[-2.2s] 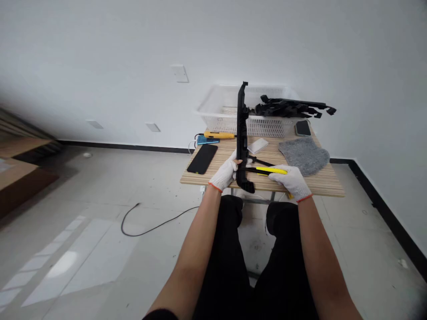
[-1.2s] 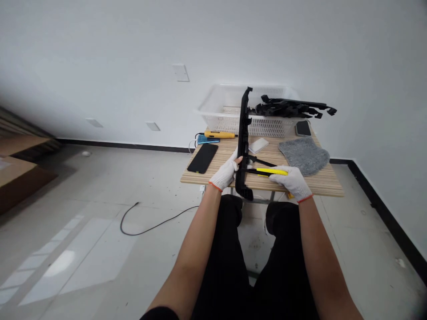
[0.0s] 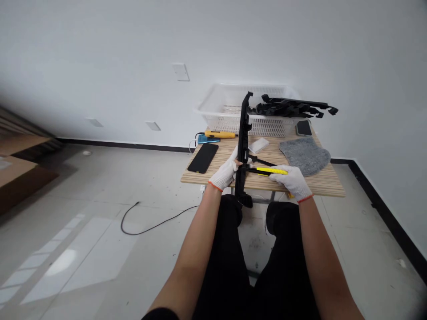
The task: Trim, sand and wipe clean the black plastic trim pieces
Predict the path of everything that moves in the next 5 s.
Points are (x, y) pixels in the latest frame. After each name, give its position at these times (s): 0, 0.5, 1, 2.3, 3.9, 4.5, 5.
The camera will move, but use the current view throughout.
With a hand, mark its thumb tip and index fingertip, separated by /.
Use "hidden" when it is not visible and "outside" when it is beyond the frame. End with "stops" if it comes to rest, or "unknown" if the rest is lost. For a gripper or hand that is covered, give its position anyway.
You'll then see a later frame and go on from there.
long black plastic trim piece: (243, 148) (244, 151) (243, 158) (243, 164) (241, 174) (240, 175) (240, 182)
left hand: (244, 164)/(245, 147) (245, 162)/(245, 148) (247, 159)/(247, 146) (246, 162)/(245, 145) (248, 161)/(247, 148) (244, 153)/(247, 151) (243, 151)/(248, 154)

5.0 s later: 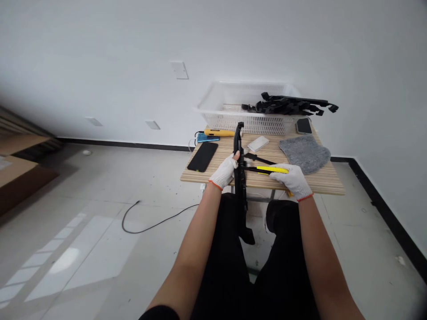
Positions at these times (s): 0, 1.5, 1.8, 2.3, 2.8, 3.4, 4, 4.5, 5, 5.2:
long black plastic trim piece: (240, 180) (241, 196) (241, 196) (243, 201) (242, 202) (245, 194) (247, 187) (242, 194) stops
yellow and black utility knife: (268, 169) (267, 171) (267, 170) (267, 169) (265, 172) (266, 177) (267, 169) (271, 161) (270, 160) (267, 163)
left hand: (243, 149)/(248, 152) (245, 155)/(248, 153) (246, 153)/(248, 154) (244, 154)/(249, 152) (243, 151)/(246, 156) (225, 144)/(229, 148) (245, 153)/(245, 149) (244, 154)/(246, 154) (244, 152)/(247, 151) (243, 150)/(245, 150)
right hand: (268, 174)/(268, 169) (269, 174)/(268, 168) (269, 173)/(268, 167) (269, 174)/(268, 168) (266, 178)/(266, 170) (268, 181)/(265, 174) (269, 173)/(269, 168) (273, 166)/(273, 165) (272, 165)/(272, 165) (269, 167)/(269, 165)

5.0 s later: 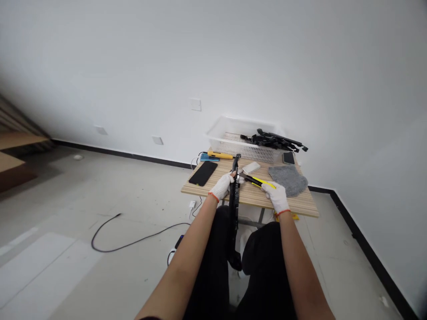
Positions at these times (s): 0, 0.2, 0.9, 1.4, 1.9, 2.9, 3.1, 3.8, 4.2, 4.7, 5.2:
long black plastic trim piece: (234, 211) (234, 209) (232, 208) (233, 206) (231, 204) (231, 205) (228, 204) (230, 203) (232, 191) (234, 188) (232, 186)
yellow and black utility knife: (260, 182) (257, 184) (255, 185) (259, 183) (259, 183) (261, 181) (256, 186) (254, 190) (257, 185) (255, 188) (254, 189)
left hand: (240, 173)/(242, 173) (238, 172)/(240, 172) (236, 171)/(238, 174) (238, 172)/(240, 174) (239, 173)/(242, 173) (243, 178)/(245, 174) (237, 172)/(239, 171) (229, 169)/(234, 166) (236, 172)/(236, 174) (237, 172)/(238, 174) (234, 170)/(236, 169)
right hand: (260, 185)/(261, 186) (258, 187)/(259, 187) (257, 189)/(258, 186) (259, 188)/(260, 188) (258, 188)/(259, 186) (261, 186)/(261, 187) (257, 190)/(258, 187) (255, 193)/(255, 190) (258, 188)/(259, 185) (256, 192)/(258, 187) (256, 193)/(256, 189)

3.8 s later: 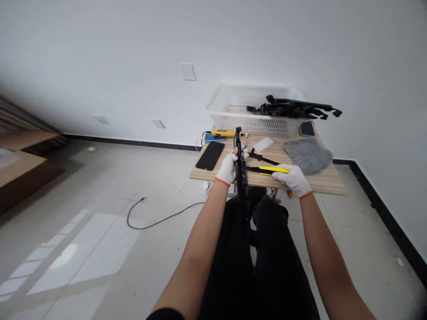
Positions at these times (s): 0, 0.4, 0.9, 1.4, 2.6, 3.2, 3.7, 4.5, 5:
long black plastic trim piece: (243, 185) (244, 173) (245, 170) (244, 167) (246, 156) (244, 152) (243, 151) (241, 148) (237, 145)
left hand: (238, 148)/(244, 144) (246, 151)/(247, 154) (248, 151)/(249, 153) (244, 149)/(246, 148) (251, 155)/(250, 152) (246, 153)/(246, 152) (245, 152)/(246, 149) (249, 156)/(248, 146) (241, 148)/(243, 148)

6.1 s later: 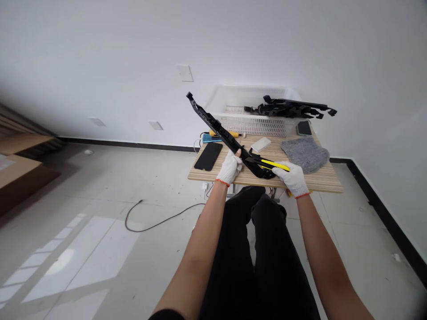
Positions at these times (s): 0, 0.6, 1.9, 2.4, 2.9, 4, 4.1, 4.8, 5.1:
long black plastic trim piece: (228, 140) (230, 135) hidden (232, 140) (225, 131) (249, 130) (248, 129) (241, 123) (254, 123)
right hand: (272, 168)/(273, 165) (274, 168)/(274, 165) (271, 166)/(273, 161) (280, 162)/(279, 163) (275, 165)/(275, 167) (272, 164)/(272, 162) (272, 163)/(272, 162) (273, 167)/(274, 167) (271, 168)/(273, 168)

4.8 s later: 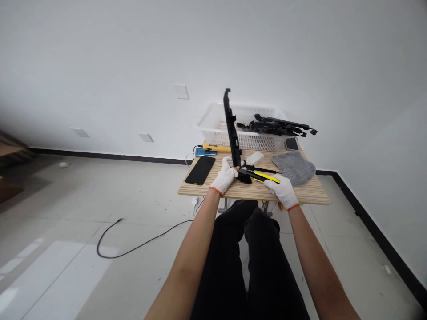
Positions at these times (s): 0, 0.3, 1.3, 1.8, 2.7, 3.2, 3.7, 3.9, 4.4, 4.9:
long black plastic trim piece: (234, 139) (246, 139) (247, 138) (248, 137) (245, 136) (243, 135) (239, 134) stops

